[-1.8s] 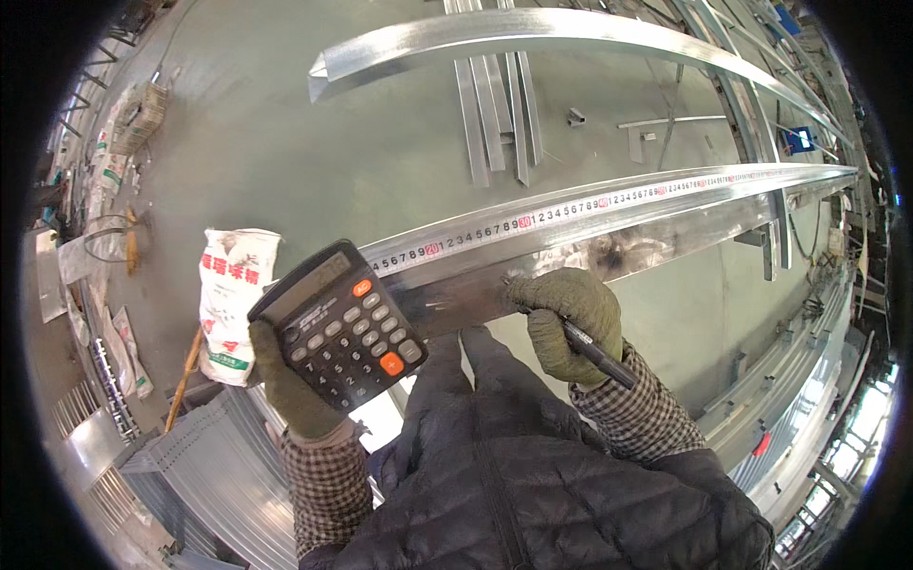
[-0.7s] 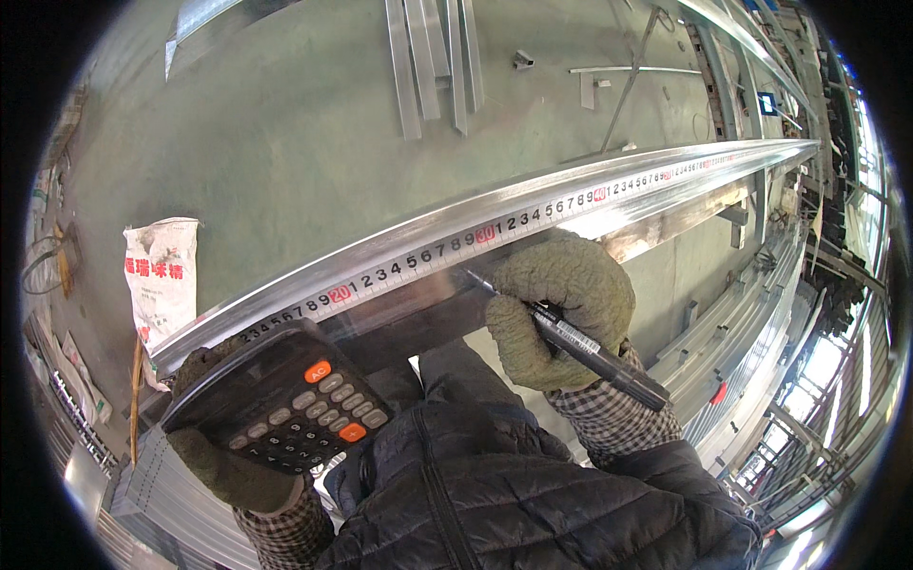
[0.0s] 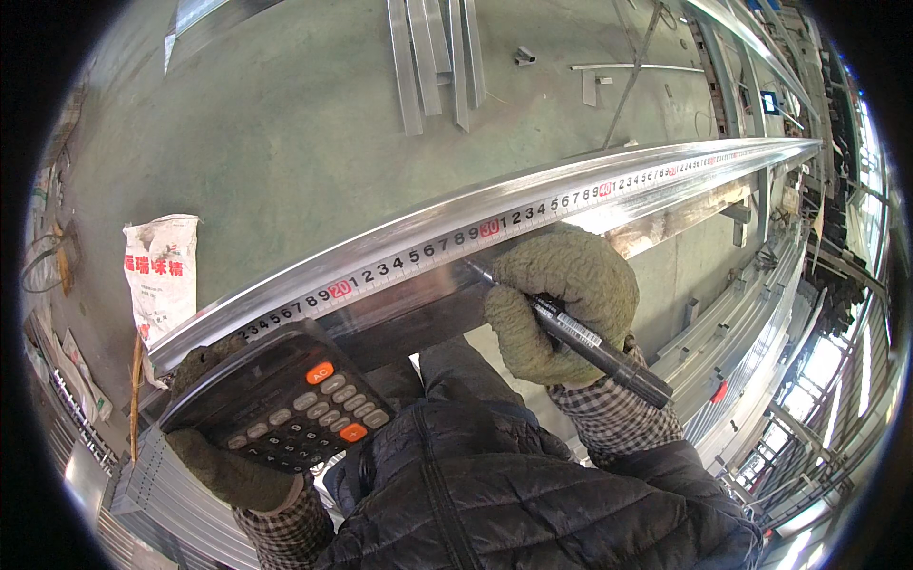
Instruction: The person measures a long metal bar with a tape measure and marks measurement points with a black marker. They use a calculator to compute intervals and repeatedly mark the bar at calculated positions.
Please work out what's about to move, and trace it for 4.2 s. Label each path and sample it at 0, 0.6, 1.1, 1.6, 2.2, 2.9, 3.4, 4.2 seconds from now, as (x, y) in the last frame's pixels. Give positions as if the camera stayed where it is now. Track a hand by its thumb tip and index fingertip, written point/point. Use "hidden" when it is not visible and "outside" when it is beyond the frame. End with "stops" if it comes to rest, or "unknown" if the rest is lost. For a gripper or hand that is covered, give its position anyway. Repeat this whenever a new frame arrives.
black calculator: (282, 399) (278, 387) (313, 397) (394, 358) (380, 325) (365, 359) (373, 359) (439, 319)
black marker pen: (571, 332) (611, 323) (554, 486) (650, 419) (686, 281) (684, 265) (681, 265) (719, 322)
left hand: (170, 430)/(199, 349) (161, 415)/(200, 335) (164, 385)/(286, 303) (231, 336)/(370, 249) (239, 349)/(309, 269) (221, 383)/(264, 299) (226, 387)/(280, 298) (268, 329)/(387, 239)
right hand: (491, 282)/(498, 269) (532, 287)/(546, 262) (482, 451)/(457, 466) (591, 389)/(605, 392) (634, 252)/(634, 226) (626, 231)/(635, 217) (622, 229)/(631, 215) (670, 295)/(662, 270)

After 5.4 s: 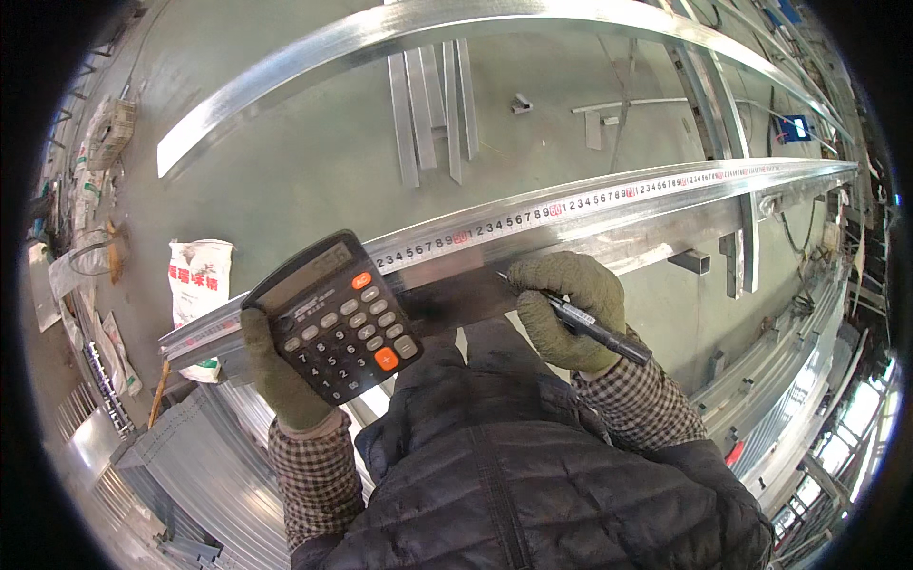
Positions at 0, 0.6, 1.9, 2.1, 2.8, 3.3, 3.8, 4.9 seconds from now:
black calculator: (332, 319) (327, 336) (329, 334) (333, 328) (445, 301) (482, 272) (454, 284) (430, 307)
black marker pen: (578, 318) (597, 285) (609, 281) (608, 293) (626, 392) (671, 286) (668, 265) (680, 253)
left hand: (244, 312)/(291, 277) (235, 328)/(276, 290) (236, 329)/(277, 289) (238, 319)/(286, 279) (340, 250)/(439, 223) (386, 248)/(446, 218) (355, 277)/(409, 240) (326, 293)/(366, 254)
right hand: (517, 292)/(517, 272) (545, 254)/(548, 244) (541, 256)/(549, 242) (552, 272)/(554, 254) (566, 361)/(557, 351) (623, 267)/(620, 252) (622, 246)/(623, 225) (638, 224)/(641, 219)

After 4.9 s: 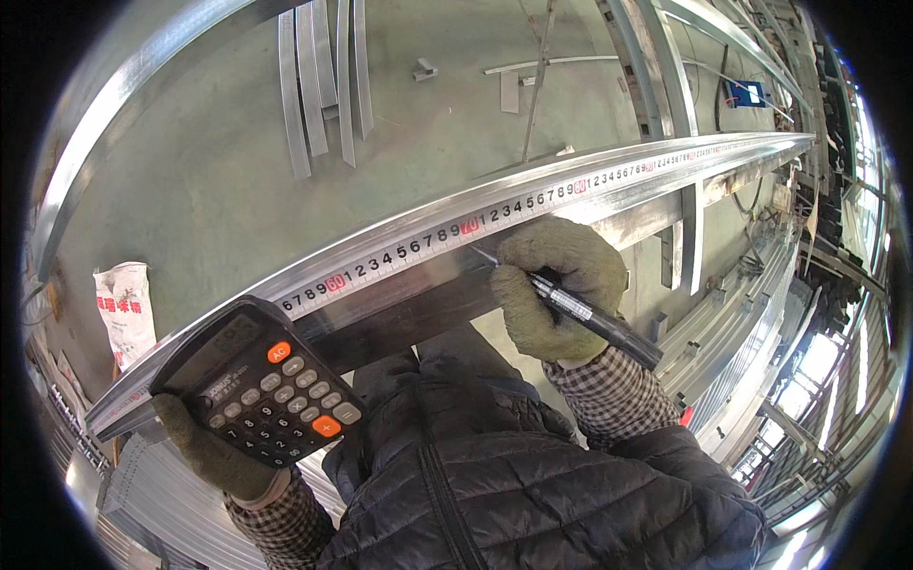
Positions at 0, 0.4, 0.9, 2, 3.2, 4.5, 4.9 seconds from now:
black calculator: (260, 383) (261, 377) (277, 380) (404, 332) (350, 346) (388, 337) (491, 284)
black marker pen: (569, 305) (569, 300) (585, 365) (654, 328) (671, 247) (675, 243) (695, 329)
left hand: (155, 400)/(186, 338) (157, 394)/(193, 337) (165, 380)/(221, 322) (266, 331)/(351, 252) (229, 363)/(268, 293) (255, 369)/(315, 282) (358, 276)/(450, 204)
right hand: (503, 259)/(505, 256) (485, 262)/(502, 252) (517, 342)/(514, 321) (597, 318)/(593, 291) (619, 216)/(629, 203) (631, 223)/(634, 203) (643, 326)/(660, 293)

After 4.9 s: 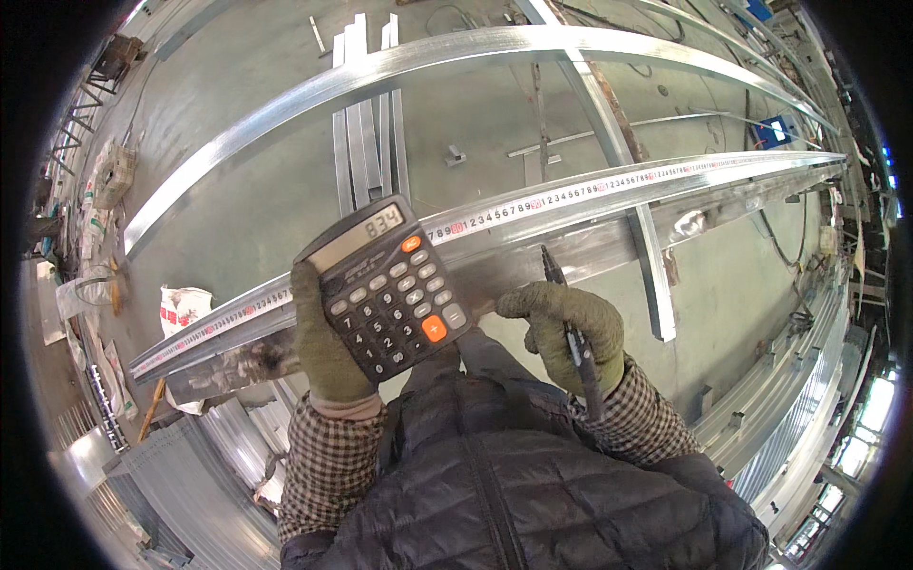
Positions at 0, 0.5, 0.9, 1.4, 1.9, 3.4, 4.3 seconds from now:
black calculator: (382, 289) (403, 287) (408, 270) (393, 291) (385, 305) (392, 305) (472, 317)
black marker pen: (573, 335) (568, 358) (622, 302) (619, 252) (645, 235) (662, 235) (600, 368)
left hand: (297, 266)/(361, 241) (320, 250)/(392, 230) (325, 251)/(379, 226) (310, 285)/(347, 259) (303, 291)/(336, 260) (310, 299)/(347, 261) (382, 293)/(459, 256)
right hand: (515, 331)/(509, 294) (510, 341)/(501, 314) (568, 278)/(566, 245) (575, 234)/(573, 222) (601, 218)/(603, 209) (617, 224)/(621, 216) (559, 370)/(558, 363)

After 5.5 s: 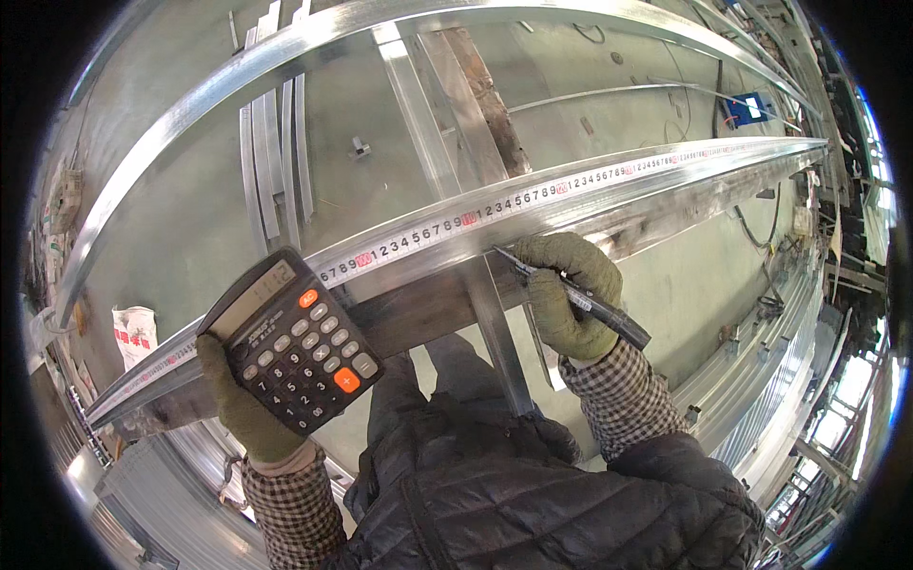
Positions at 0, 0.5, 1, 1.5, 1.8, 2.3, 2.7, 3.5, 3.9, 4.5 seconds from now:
black calculator: (290, 342) (289, 348) (287, 353) (287, 355) (287, 357) (287, 358) (289, 357) (327, 552) (334, 530) (302, 487)
black marker pen: (576, 296) (576, 268) (572, 272) (567, 272) (566, 274) (568, 274) (576, 272) hidden hidden hidden
left hand: (200, 342)/(254, 297) (198, 347)/(246, 305) (196, 353)/(240, 312) (198, 349)/(240, 308) (199, 351)/(236, 313) (200, 352)/(237, 314) (193, 365)/(239, 308) (266, 548)/(280, 500) (264, 518)/(285, 479) (214, 494)/(273, 446)
right hand: (525, 270)/(520, 248) (522, 236)/(525, 225) (517, 242)/(519, 228) (504, 243)/(510, 222) (504, 246)/(509, 227) (501, 248)/(510, 229) (506, 261)/(507, 240) (355, 468)/(352, 448) (358, 465)/(358, 447) (383, 452)/(387, 429)

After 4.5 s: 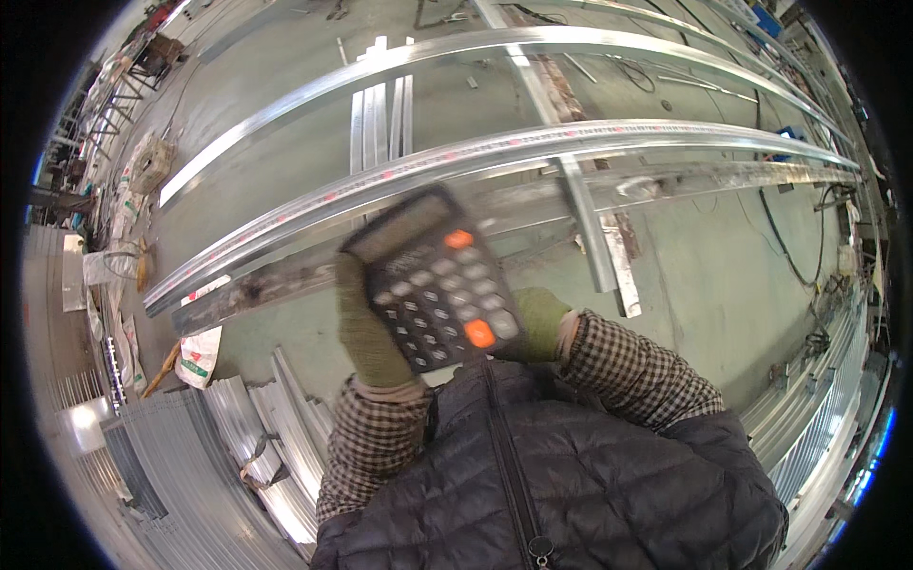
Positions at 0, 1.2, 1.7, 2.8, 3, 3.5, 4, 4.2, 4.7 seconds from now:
black calculator: (429, 278) (612, 202) (612, 182) (536, 173) (524, 181) (519, 190) (518, 191) (516, 193) (524, 188)
black marker pen: hidden (694, 255) (689, 223) (680, 186) (674, 179) (684, 164) (680, 162) (680, 161) (691, 156)
left hand: (340, 261)/(417, 238) (564, 160)/(586, 158) (566, 140)/(585, 145) (484, 144)/(507, 148) (467, 151)/(489, 154) (460, 157)/(482, 155) (462, 155)/(482, 155) (461, 157)/(479, 156) (465, 151)/(490, 153)
right hand: (478, 338)/(482, 327) (660, 231)/(662, 211) (658, 205)/(654, 187) (651, 172)/(640, 164) (641, 167)/(639, 158) (649, 154)/(652, 148) (644, 155)/(648, 146) (644, 154)/(648, 145) (662, 149)/(660, 142)

